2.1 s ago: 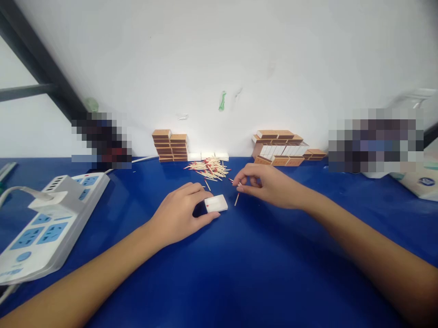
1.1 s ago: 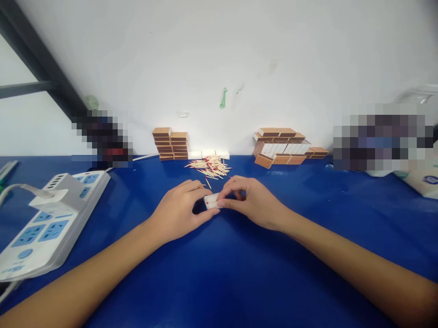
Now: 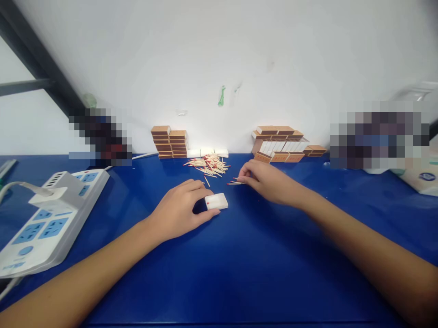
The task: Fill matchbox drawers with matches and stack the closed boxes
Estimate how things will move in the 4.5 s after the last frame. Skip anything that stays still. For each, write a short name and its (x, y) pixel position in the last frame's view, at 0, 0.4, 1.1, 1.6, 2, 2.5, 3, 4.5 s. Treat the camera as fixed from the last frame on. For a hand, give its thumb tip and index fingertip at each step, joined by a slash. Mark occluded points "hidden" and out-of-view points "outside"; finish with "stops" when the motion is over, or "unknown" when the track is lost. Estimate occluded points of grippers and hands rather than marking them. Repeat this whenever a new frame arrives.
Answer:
white matchbox drawer: (216, 201) (217, 202) (217, 203) (216, 203) (217, 205) (218, 205) (217, 206) (223, 219)
small bunch of red-tipped matches: (235, 183) (235, 184) (235, 184) (226, 192) (218, 206) (217, 205) (217, 206) hidden
red-tipped match: (207, 181) (207, 181) (207, 181) (207, 181) (207, 181) (207, 181) (207, 181) (197, 184)
left hand: (217, 210)/(216, 199) (218, 211)/(215, 199) (217, 211)/(215, 199) (218, 211)/(216, 199) (219, 213)/(215, 201) (219, 213)/(215, 202) (219, 214)/(216, 204) (222, 228)/(218, 217)
right hand: (240, 177)/(242, 182) (245, 181)/(250, 186) (239, 182)/(243, 186) (231, 190)/(235, 194) (224, 202)/(226, 205) (220, 201)/(221, 205) (215, 204)/(219, 206) (197, 183)/(204, 188)

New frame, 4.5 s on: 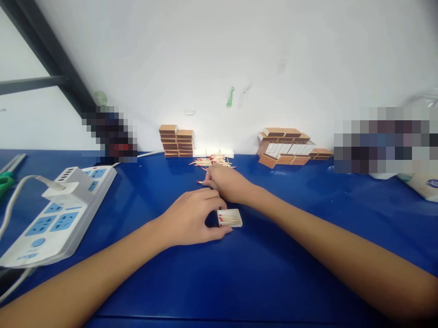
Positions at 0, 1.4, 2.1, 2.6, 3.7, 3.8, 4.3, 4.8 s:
white matchbox drawer: (230, 218) (215, 196) (222, 201) (223, 201) (219, 198) stops
red-tipped match: hidden (207, 175) (222, 181) (222, 181) (220, 180) (219, 187) hidden hidden
left hand: (229, 227)/(225, 215) (217, 203)/(209, 198) (222, 211)/(216, 202) (224, 210)/(218, 202) (222, 207)/(214, 198) stops
right hand: (203, 181)/(210, 186) (211, 174)/(218, 176) (227, 192)/(229, 195) (231, 196)/(234, 198) (224, 180)/(228, 183) (224, 186)/(227, 189) (227, 170)/(229, 169) (233, 176)/(235, 177)

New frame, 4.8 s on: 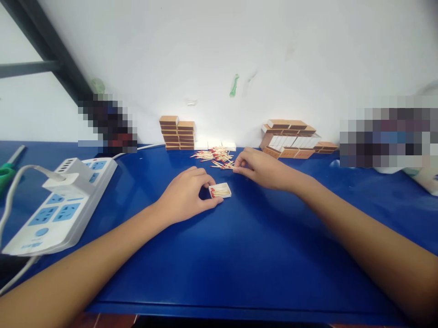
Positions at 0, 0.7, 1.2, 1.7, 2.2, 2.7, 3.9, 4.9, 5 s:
small bunch of red-tipped matches: (229, 168) (225, 191) (225, 190) (224, 190) (225, 191) (223, 193) (222, 185) (224, 192) (224, 195)
right hand: (234, 169)/(237, 171) (234, 187)/(234, 190) (234, 184)/(232, 187) (230, 187)/(233, 190) (232, 187)/(230, 192) (229, 190)/(230, 195) (221, 180)/(220, 183) (229, 191)/(228, 196) (228, 192)/(228, 196)

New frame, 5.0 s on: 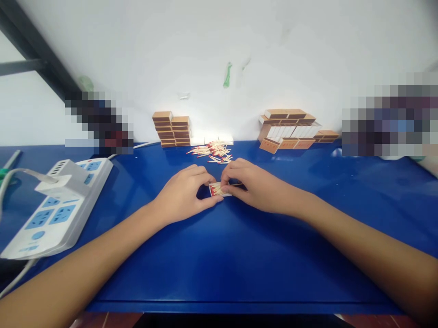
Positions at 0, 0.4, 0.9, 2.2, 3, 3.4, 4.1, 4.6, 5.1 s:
small bunch of red-tipped matches: (220, 189) (220, 188) (220, 188) (222, 184) (226, 176) (221, 181) hidden hidden hidden
red-tipped match: hidden hidden hidden hidden hidden hidden (231, 163) (221, 181) hidden
right hand: (224, 186)/(224, 190) (222, 187)/(224, 189) (223, 188)/(225, 190) (229, 180)/(229, 184) (225, 169)/(221, 172) (224, 175)/(224, 177) (238, 161)/(239, 166) (226, 176)/(227, 180) (233, 168)/(235, 170)

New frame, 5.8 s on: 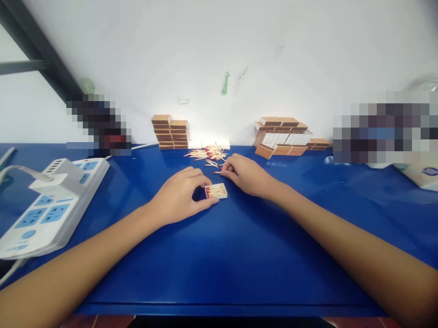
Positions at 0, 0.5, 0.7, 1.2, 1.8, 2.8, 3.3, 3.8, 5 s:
white matchbox drawer: (216, 191) (214, 190) (215, 191) (216, 191) (215, 190) (214, 189) (211, 184) (215, 189) (212, 188)
red-tipped match: (219, 172) (213, 187) (215, 191) hidden hidden hidden hidden hidden hidden
red-tipped match: hidden hidden hidden (224, 167) (215, 190) (220, 179) (211, 183) hidden hidden
small bunch of red-tipped matches: hidden hidden hidden hidden hidden hidden hidden (224, 169) (218, 177)
left hand: (217, 200)/(212, 191) (217, 197)/(210, 190) (218, 199)/(212, 191) (218, 199)/(213, 190) (217, 197)/(210, 190) (216, 196)/(209, 188) (214, 191)/(206, 187) (217, 197)/(212, 189) (214, 195)/(208, 189)
right hand: (223, 172)/(226, 174) (219, 186)/(220, 189) (219, 186)/(219, 189) (227, 167)/(230, 169) (218, 184)/(221, 189) (217, 173)/(218, 178) (217, 181)/(218, 183) (229, 168)/(230, 171) (224, 175)/(226, 180)

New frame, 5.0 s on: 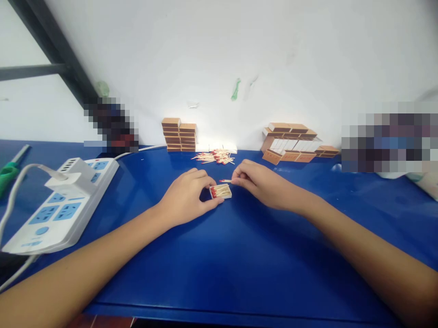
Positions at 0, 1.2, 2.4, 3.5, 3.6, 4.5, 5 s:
right hand: (232, 179)/(234, 184) (233, 168)/(236, 170) (229, 186)/(227, 189) (228, 170)/(232, 173) (229, 171)/(232, 174) (226, 180)/(230, 181) (229, 173)/(231, 177)

